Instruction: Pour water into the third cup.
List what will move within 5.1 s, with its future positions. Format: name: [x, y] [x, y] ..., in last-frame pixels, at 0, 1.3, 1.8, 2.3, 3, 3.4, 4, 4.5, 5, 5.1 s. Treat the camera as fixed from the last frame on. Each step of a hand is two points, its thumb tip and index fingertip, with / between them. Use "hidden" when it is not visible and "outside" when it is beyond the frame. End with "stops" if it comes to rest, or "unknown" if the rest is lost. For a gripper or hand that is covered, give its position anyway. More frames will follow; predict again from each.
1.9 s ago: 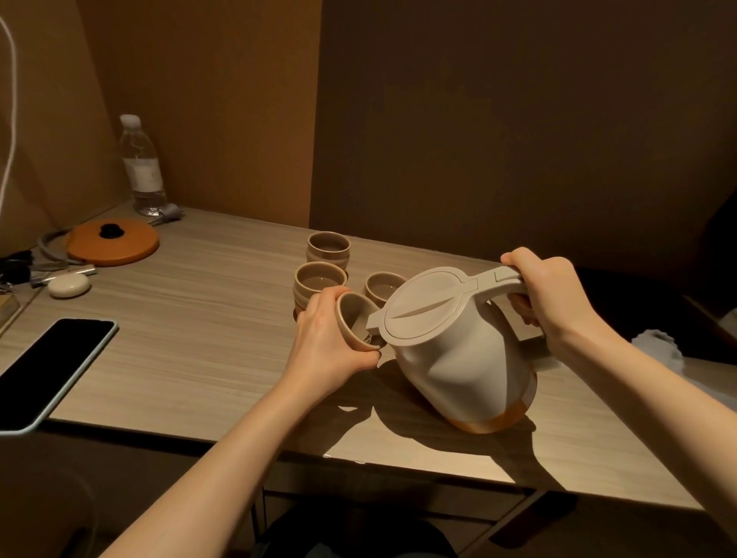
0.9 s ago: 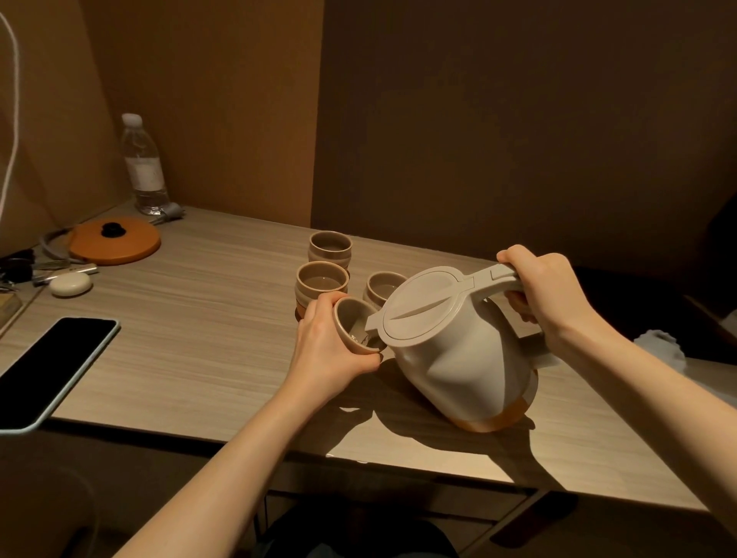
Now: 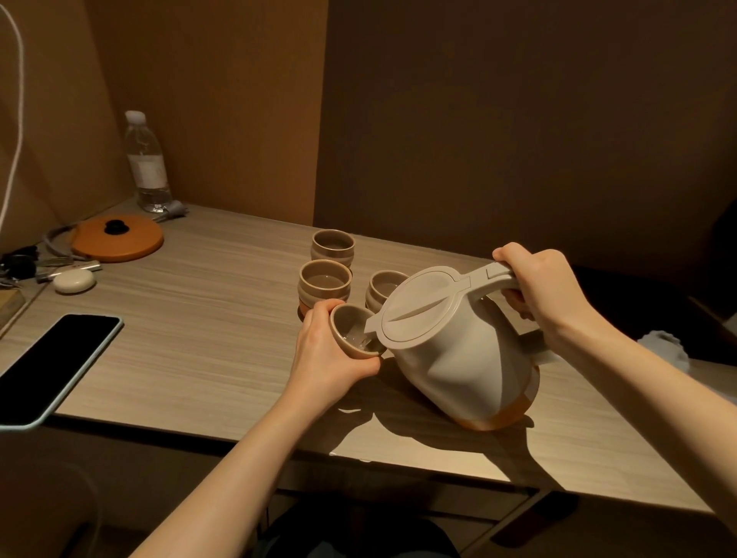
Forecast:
white kettle with orange bottom: [458, 349] [453, 347] [457, 348] [455, 347] [481, 352] [497, 359] [503, 355] [504, 342] stops
ribbed ceramic cup: [354, 334] [349, 343] [353, 346] [351, 347] [374, 340] [395, 335] [400, 261] [400, 238] [396, 253] [396, 254]
left hand: [381, 362]/[347, 302] [378, 369]/[343, 311] [381, 368]/[342, 311] [381, 368]/[342, 312] [404, 360]/[364, 303] [420, 353]/[382, 297] [424, 268]/[385, 225] [419, 236]/[381, 210] [409, 259]/[378, 237] [407, 261]/[381, 245]
right hand: [497, 248]/[500, 289] [485, 245]/[490, 289] [491, 245]/[494, 286] [487, 246]/[491, 288] [539, 260]/[545, 304] [578, 280]/[577, 318] [596, 292]/[582, 314] [592, 285]/[579, 305] [586, 281]/[575, 301] [585, 280]/[572, 300]

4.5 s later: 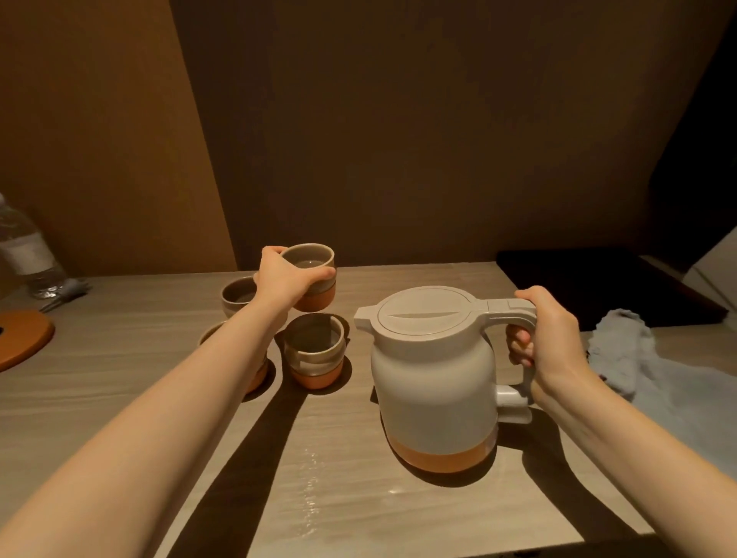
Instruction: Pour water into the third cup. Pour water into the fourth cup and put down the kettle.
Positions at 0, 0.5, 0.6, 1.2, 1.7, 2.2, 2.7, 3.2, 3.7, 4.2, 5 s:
white kettle with orange bottom: [435, 381] [432, 377] [431, 376] [429, 379] [429, 377] [426, 377] [422, 386] [431, 429] [426, 427] [409, 422] [376, 424]
ribbed ceramic cup: [310, 276] [318, 289] stops
ribbed ceramic cup: [238, 296] [238, 296] [238, 296] [238, 296] [238, 296] [250, 297] [240, 260] [247, 338] [293, 422] [289, 415] [259, 430]
left hand: [332, 268]/[288, 247] [335, 292]/[299, 273] [334, 294]/[304, 281] [309, 277]/[286, 248] [273, 306]/[232, 281] [267, 303]/[231, 280] [263, 268]/[219, 229] [283, 351]/[220, 281] [330, 446]/[282, 372] [327, 443]/[270, 360] [303, 456]/[253, 381]
right hand: [518, 294]/[506, 322] [511, 289]/[501, 318] [509, 289]/[498, 318] [507, 291]/[494, 324] [506, 292]/[497, 326] [503, 290]/[495, 325] [494, 295]/[485, 336] [509, 319]/[504, 369] [501, 316]/[496, 366] [467, 299]/[470, 352] [403, 286]/[415, 343]

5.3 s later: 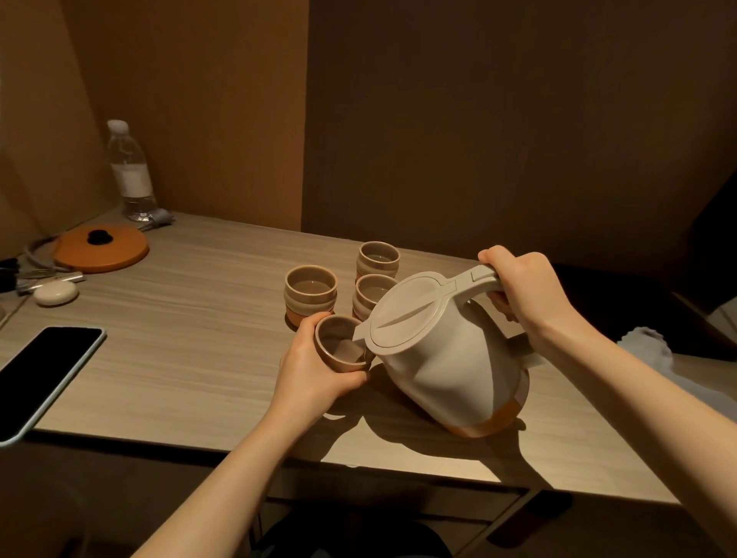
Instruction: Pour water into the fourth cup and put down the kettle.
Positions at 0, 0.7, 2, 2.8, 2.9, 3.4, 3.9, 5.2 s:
white kettle with orange bottom: [447, 354] [443, 355] [437, 355] [433, 356] [433, 356] [433, 355] [431, 355] [446, 348]
ribbed ceramic cup: [342, 349] [335, 344] [331, 350] [327, 355] [327, 355] [328, 355] [327, 356] [337, 355]
left hand: [370, 378]/[336, 314] [361, 378]/[329, 307] [356, 382]/[327, 316] [355, 383]/[326, 323] [355, 384]/[326, 323] [356, 384]/[327, 325] [354, 383]/[326, 325] [365, 381]/[333, 322]
right hand: [480, 252]/[484, 293] [470, 249]/[476, 296] [454, 248]/[463, 295] [445, 250]/[456, 298] [445, 251]/[453, 297] [445, 250]/[452, 295] [442, 250]/[451, 294] [447, 233]/[458, 278]

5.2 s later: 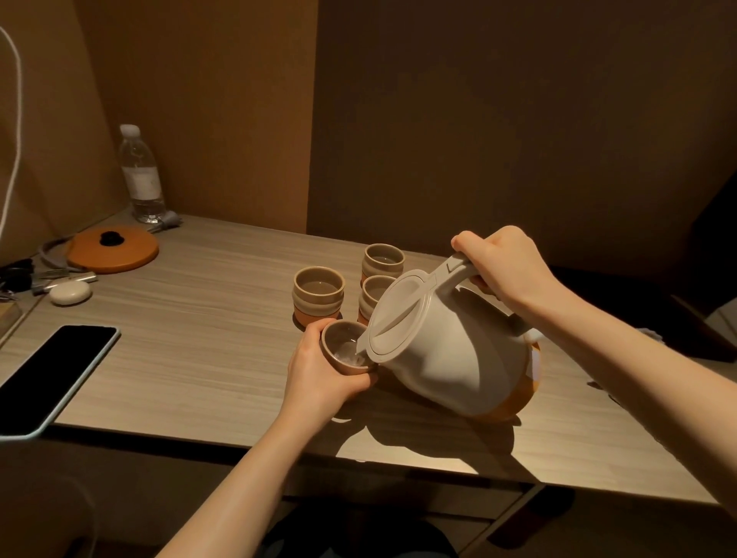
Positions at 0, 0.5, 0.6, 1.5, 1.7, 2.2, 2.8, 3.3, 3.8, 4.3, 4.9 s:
white kettle with orange bottom: [453, 345] [457, 350] [459, 351] [481, 340] [488, 323] [485, 297] [469, 284] [466, 286] [489, 280] [497, 272] [464, 281]
ribbed ceramic cup: [348, 352] [353, 348] [356, 347] [406, 305] [411, 273] [374, 217] [345, 249] stops
left hand: [373, 379]/[342, 321] [382, 370]/[341, 314] [385, 367]/[343, 313] [415, 325]/[373, 270] [414, 293]/[376, 243] [378, 226]/[341, 194] [345, 260]/[321, 247] [345, 267]/[313, 236] [417, 210]/[426, 244] [473, 201]/[476, 227] [457, 232]/[451, 243]
right hand: [454, 235]/[464, 278] [488, 244]/[493, 282] [497, 246]/[500, 285] [573, 271]/[560, 295] [586, 264]/[571, 284] [571, 243]/[553, 260] [544, 233]/[531, 249] [543, 234]/[534, 253] [581, 230]/[569, 249] [587, 231]/[571, 245] [530, 253]/[523, 263]

